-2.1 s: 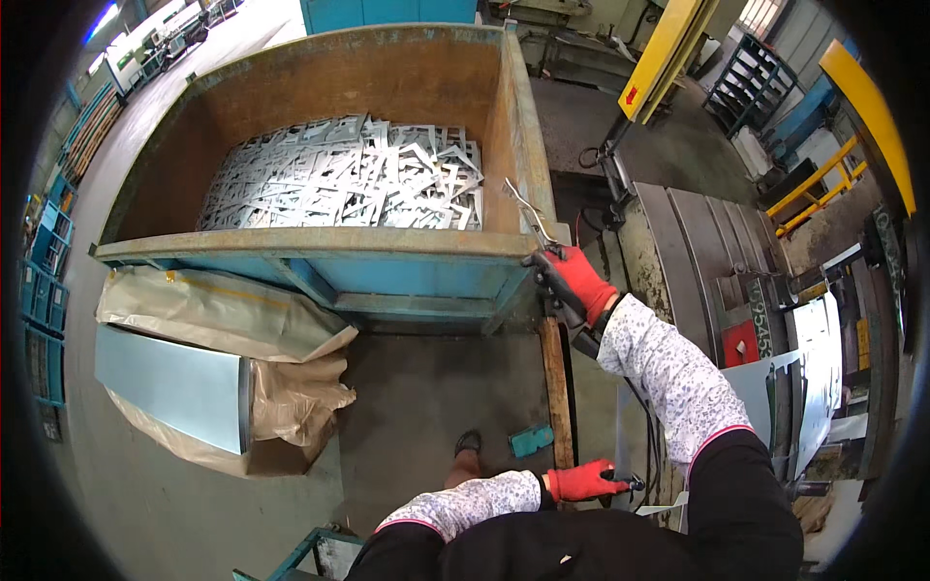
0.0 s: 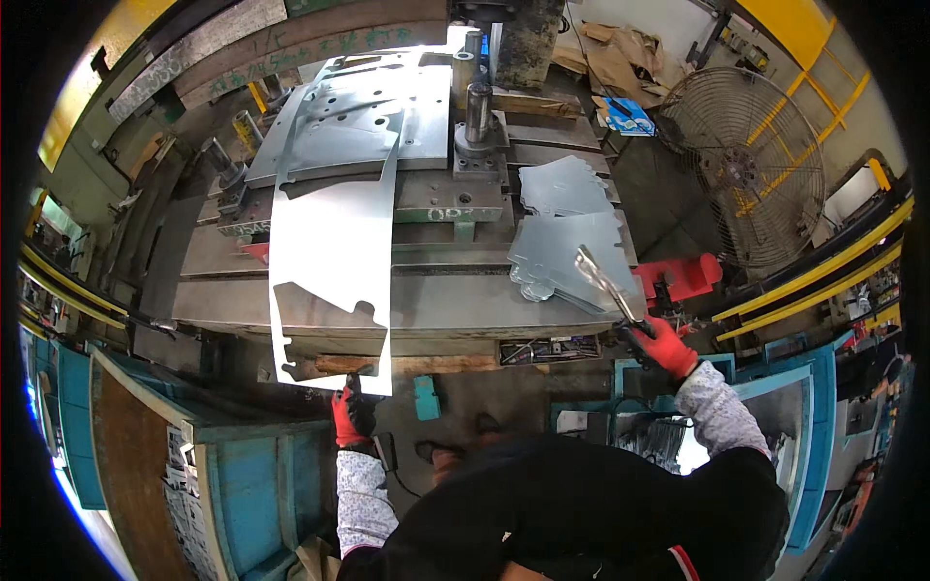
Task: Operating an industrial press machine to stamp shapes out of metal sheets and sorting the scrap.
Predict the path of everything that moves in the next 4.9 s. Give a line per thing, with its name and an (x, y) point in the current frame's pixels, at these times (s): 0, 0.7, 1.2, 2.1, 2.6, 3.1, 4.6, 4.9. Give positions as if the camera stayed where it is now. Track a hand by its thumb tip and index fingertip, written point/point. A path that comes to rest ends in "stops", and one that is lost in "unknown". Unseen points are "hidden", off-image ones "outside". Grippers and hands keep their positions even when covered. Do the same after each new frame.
metal locking pliers: (610, 290) (463, 281) (490, 284) (550, 341) (553, 339) (552, 344) (557, 340) (560, 332)
long metal sheet with cutouts: (337, 225) (332, 222) (345, 216) (348, 136) (343, 135) (333, 138) hidden (327, 135)
left hand: (358, 389)/(361, 389) (352, 369)/(373, 366) (362, 356)/(374, 351) (356, 195)/(367, 190) (365, 200)/(362, 190) (346, 202)/(353, 197) (348, 200)/(358, 209) (350, 178)/(338, 166)
right hand: (630, 331)/(626, 317) (519, 284)/(509, 266) (528, 300)/(515, 279) (574, 381)/(572, 366) (571, 385)/(571, 371) (572, 387)/(576, 380) (576, 384)/(579, 377) (579, 381)/(579, 372)

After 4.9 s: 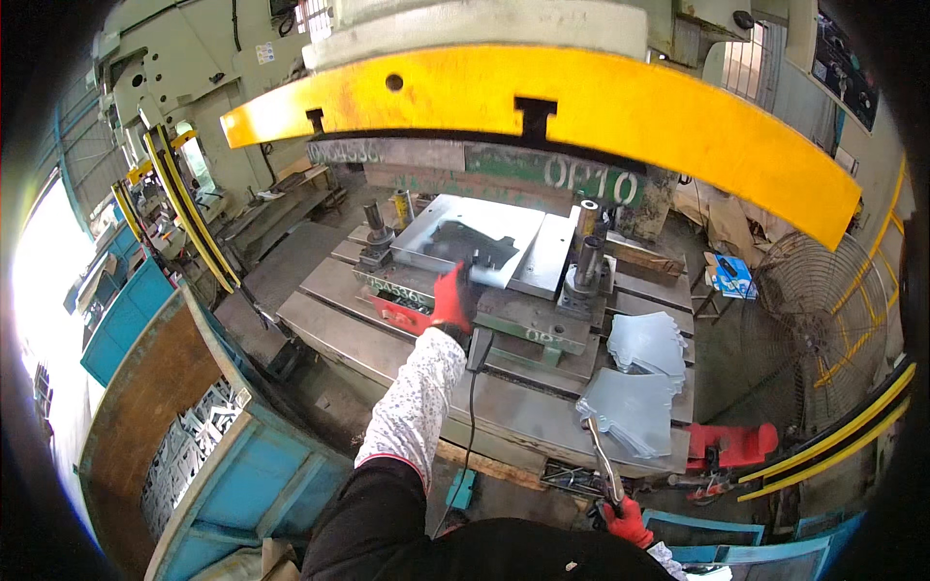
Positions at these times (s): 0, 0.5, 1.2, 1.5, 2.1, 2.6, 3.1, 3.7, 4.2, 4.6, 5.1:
metal locking pliers: (603, 460) (559, 323) (532, 263) (571, 331) (647, 420) (662, 444) (676, 437) (565, 333) (528, 326) (321, 401) outside
long metal sheet with cutouts: (477, 240) (488, 266) (482, 269) (491, 271) (510, 257) (495, 260) (480, 258) (378, 371) (325, 481) (197, 517) (126, 530)
flat stamped metal plate: hidden (500, 246) (480, 246) (516, 286) (632, 376) (644, 405) (635, 406) stops
left hand: (483, 281)/(477, 268) (483, 331)/(495, 320) (489, 340)/(497, 330) (480, 342)/(490, 342) (470, 330)/(483, 321) (462, 328)/(474, 318) (459, 316)/(458, 300) (282, 516)/(286, 490) outside/(274, 564) outside outside
right hand: (602, 507)/(606, 500) (563, 374)/(562, 373) (550, 295)/(552, 305) (589, 381)/(585, 376) (652, 477)/(654, 458) (670, 489)/(670, 474) (664, 484)/(666, 471) (538, 382)/(535, 375) (509, 372)/(496, 362) (319, 463)/(308, 437) outside

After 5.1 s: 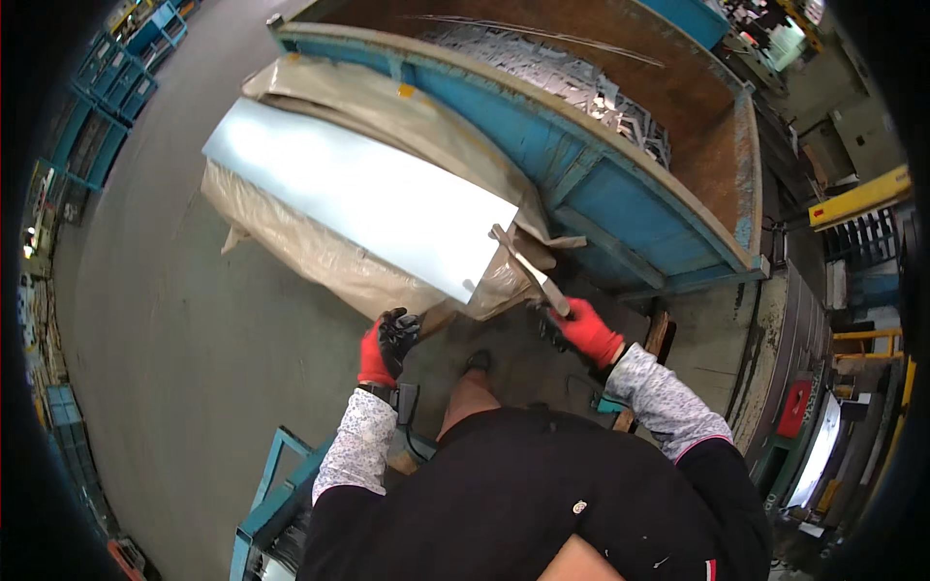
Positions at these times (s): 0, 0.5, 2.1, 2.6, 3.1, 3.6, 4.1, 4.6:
metal locking pliers: (530, 270) (492, 321) (755, 342) (784, 389) (801, 422) (791, 497) (780, 461) (788, 463)
long shiny metal sheet: (360, 196) (363, 209) (512, 216) (516, 222) (650, 246) (752, 384) (741, 372) (745, 371)
left hand: (381, 313)/(402, 310) (402, 311)/(423, 308) (507, 279)/(526, 272) (414, 238)/(419, 223) (640, 347)/(655, 316) (647, 373)/(673, 344) (557, 369)/(595, 337) (555, 392)/(594, 353)
right hand: (546, 314)/(542, 307) (522, 351)/(513, 340) (664, 321)/(633, 320) (710, 352)/(686, 358) (770, 396)/(776, 384) (780, 473)/(784, 466) (766, 462)/(759, 457) (774, 463)/(765, 463)

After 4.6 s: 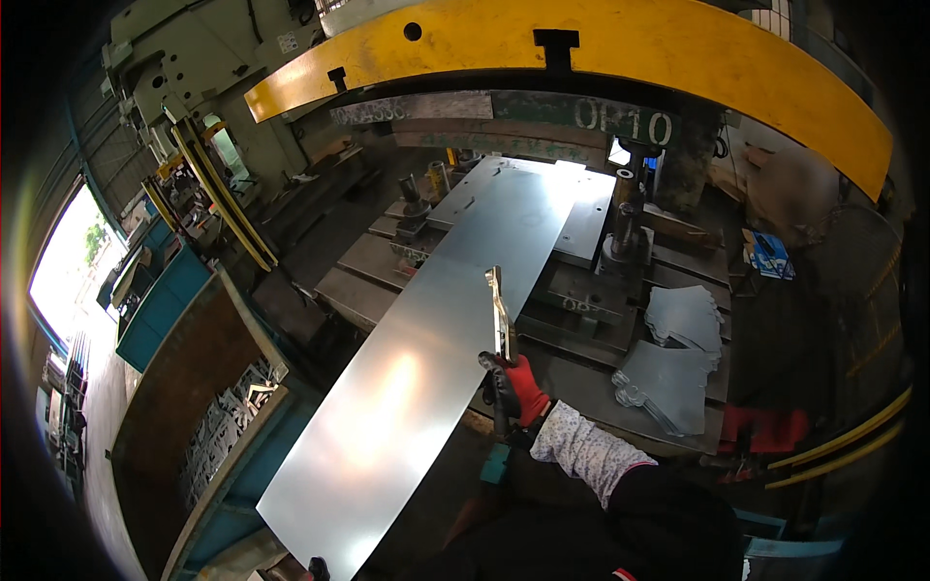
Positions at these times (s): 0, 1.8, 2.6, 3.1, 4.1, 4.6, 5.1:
metal locking pliers: (501, 315) (544, 329) (571, 305) (660, 386) (691, 423) (677, 425) (650, 384)
long shiny metal sheet: (443, 337) (450, 342) (455, 326) (482, 287) (481, 288) (459, 320) (486, 289)
flat stamped metal plate: hidden (528, 212) (549, 251) (659, 331) (679, 379) (671, 385) (671, 385)
left hand: outside/(327, 567) outside (370, 552)/(352, 529) (432, 448)/(409, 423) (436, 425)/(419, 397) (434, 433)/(414, 407) (438, 445)/(439, 427)
right hand: (488, 355)/(491, 367) (528, 368)/(523, 375) (573, 353)/(562, 351) (647, 431)/(642, 420) (685, 459)/(678, 461) (677, 464)/(683, 444) (642, 443)/(635, 434)

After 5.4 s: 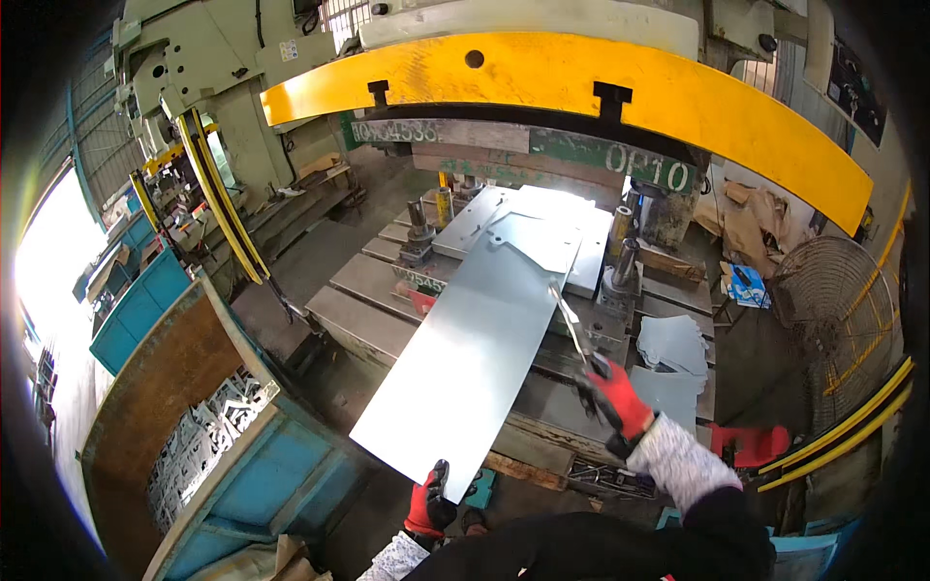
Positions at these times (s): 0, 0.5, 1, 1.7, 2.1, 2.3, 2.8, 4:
metal locking pliers: (571, 322) (551, 271) (615, 388) (664, 430) (678, 445) (692, 450) (678, 437) (618, 402)
long shiny metal sheet: (477, 331) (475, 331) (508, 280) (520, 246) (515, 248) (532, 239) (522, 251) (512, 283)
flat stamped metal plate: (535, 241) (524, 250) (595, 335) (658, 374) (674, 393) (684, 404) (664, 399) (664, 401)
left hand: (440, 467)/(458, 461) (447, 471)/(455, 463) (516, 386)/(514, 363) (521, 297)/(526, 306) (510, 302)/(514, 309) (515, 287)/(520, 292) (512, 289)/(517, 292) (507, 354)/(504, 340)
right hand: (582, 374)/(578, 367) (554, 303)/(551, 307) (622, 459)/(634, 435) (651, 493)/(659, 474) (667, 502)/(677, 482) (683, 505)/(690, 488) (688, 483)/(693, 465) (624, 461)/(631, 436)

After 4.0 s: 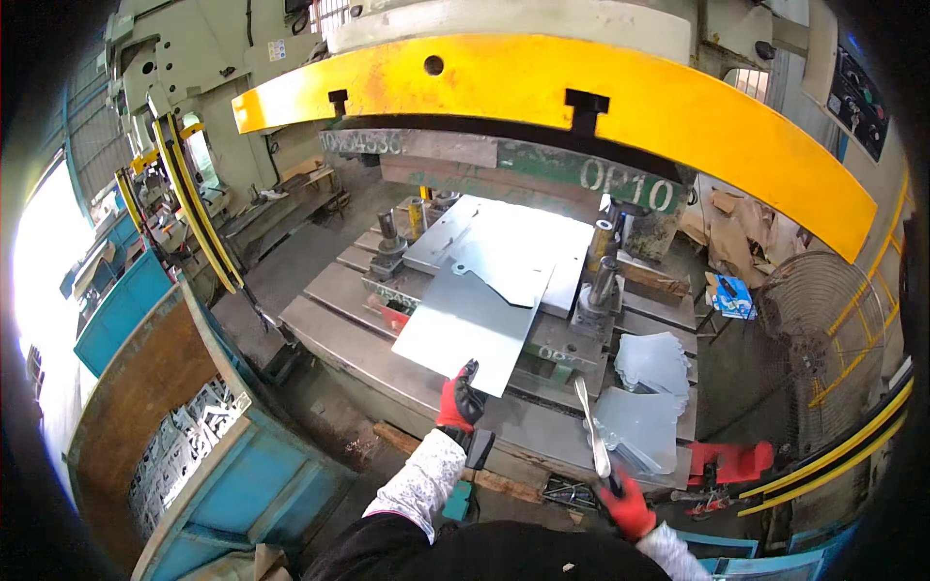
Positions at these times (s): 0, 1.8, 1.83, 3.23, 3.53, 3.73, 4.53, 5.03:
metal locking pliers: (591, 427) (653, 452) (645, 441) hidden hidden (166, 394) (547, 377) (517, 366)
long shiny metal sheet: (484, 302) (424, 358) (409, 355) hidden (97, 457) (180, 448) (431, 395) (420, 372)
left hand: (478, 376)/(475, 360) (382, 427)/(373, 403) (370, 442)/(361, 420) outside outside outside outside outside
right hand: (596, 487)/(605, 461) (656, 462)/(662, 429) (651, 453)/(655, 420) unknown

